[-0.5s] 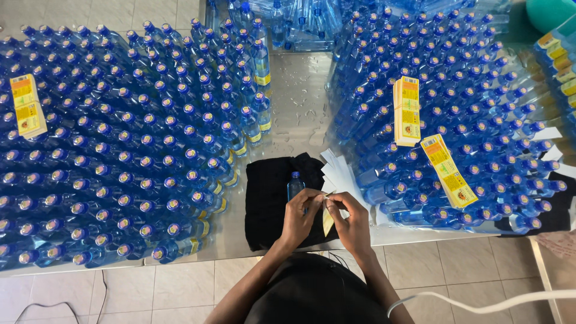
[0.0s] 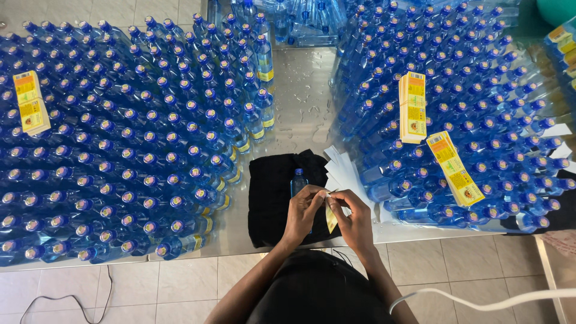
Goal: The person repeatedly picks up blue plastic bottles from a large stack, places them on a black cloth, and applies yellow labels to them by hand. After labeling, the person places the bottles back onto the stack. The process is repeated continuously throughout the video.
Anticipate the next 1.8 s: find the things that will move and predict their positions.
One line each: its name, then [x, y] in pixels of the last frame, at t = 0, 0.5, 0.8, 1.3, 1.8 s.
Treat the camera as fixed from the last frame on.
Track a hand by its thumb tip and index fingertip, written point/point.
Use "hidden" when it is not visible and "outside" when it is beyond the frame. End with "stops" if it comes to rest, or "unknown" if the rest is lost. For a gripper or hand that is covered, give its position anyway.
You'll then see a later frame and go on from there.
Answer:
yellow label with white backing: [331, 214] [331, 211] [330, 213] [336, 190] [331, 201]
left hand: [322, 191]/[328, 192] [321, 189]/[327, 192] [320, 193]/[323, 193] [312, 197]/[321, 199] [306, 194]/[308, 187]
right hand: [330, 200]/[330, 197] [333, 196]/[332, 194] [328, 198]/[327, 196] [356, 190]/[357, 190] [342, 192]/[341, 189]

